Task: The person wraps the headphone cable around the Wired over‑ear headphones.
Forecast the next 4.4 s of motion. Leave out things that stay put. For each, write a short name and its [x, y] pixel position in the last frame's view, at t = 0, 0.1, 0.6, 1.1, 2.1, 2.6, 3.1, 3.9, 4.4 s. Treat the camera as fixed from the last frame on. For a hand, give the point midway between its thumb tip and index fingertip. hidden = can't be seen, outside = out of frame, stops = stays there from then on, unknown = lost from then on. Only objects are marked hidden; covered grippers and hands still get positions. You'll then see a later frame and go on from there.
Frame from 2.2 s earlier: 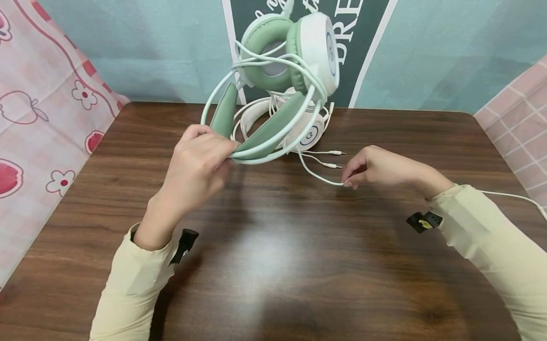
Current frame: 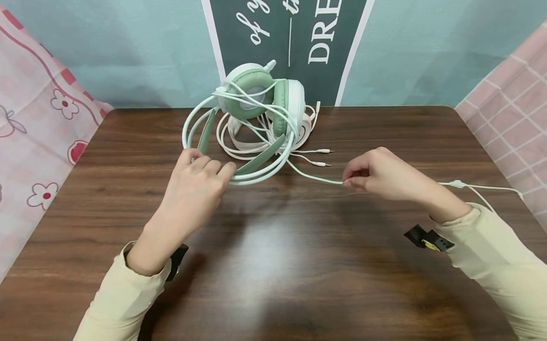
mint green wired over-ear headphones: [247, 123] [248, 123] [249, 125] [248, 126] [247, 131] [249, 137] [269, 152] [293, 174] [313, 198]
left hand: [220, 171] [220, 171] [220, 173] [219, 174] [217, 178] [219, 182] [224, 194] [237, 209] [246, 224]
right hand: [353, 184] [353, 183] [356, 181] [343, 177] [337, 156] [350, 122] unknown

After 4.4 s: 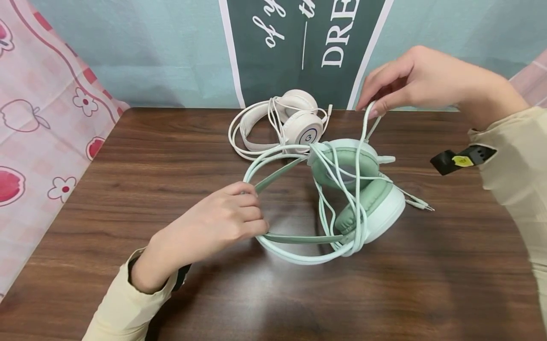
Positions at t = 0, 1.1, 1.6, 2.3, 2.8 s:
mint green wired over-ear headphones: [327, 201] [344, 210] [341, 203] [322, 174] [304, 140]
left hand: [259, 224] [270, 233] [268, 227] [249, 199] [232, 175]
right hand: [372, 111] [353, 131] [366, 134] [379, 145] [382, 149]

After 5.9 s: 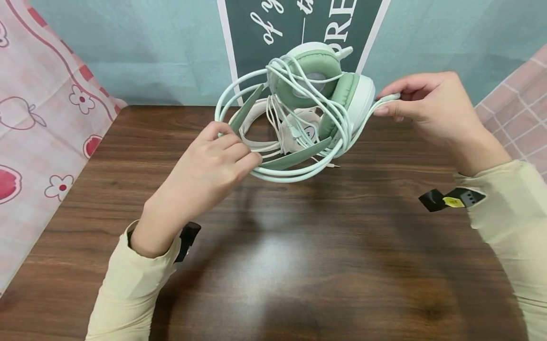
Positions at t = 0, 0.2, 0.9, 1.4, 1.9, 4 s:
mint green wired over-ear headphones: [297, 112] [302, 115] [308, 125] [314, 128] [335, 131] hidden
left hand: [250, 156] [256, 158] [262, 158] [272, 156] [290, 157] unknown

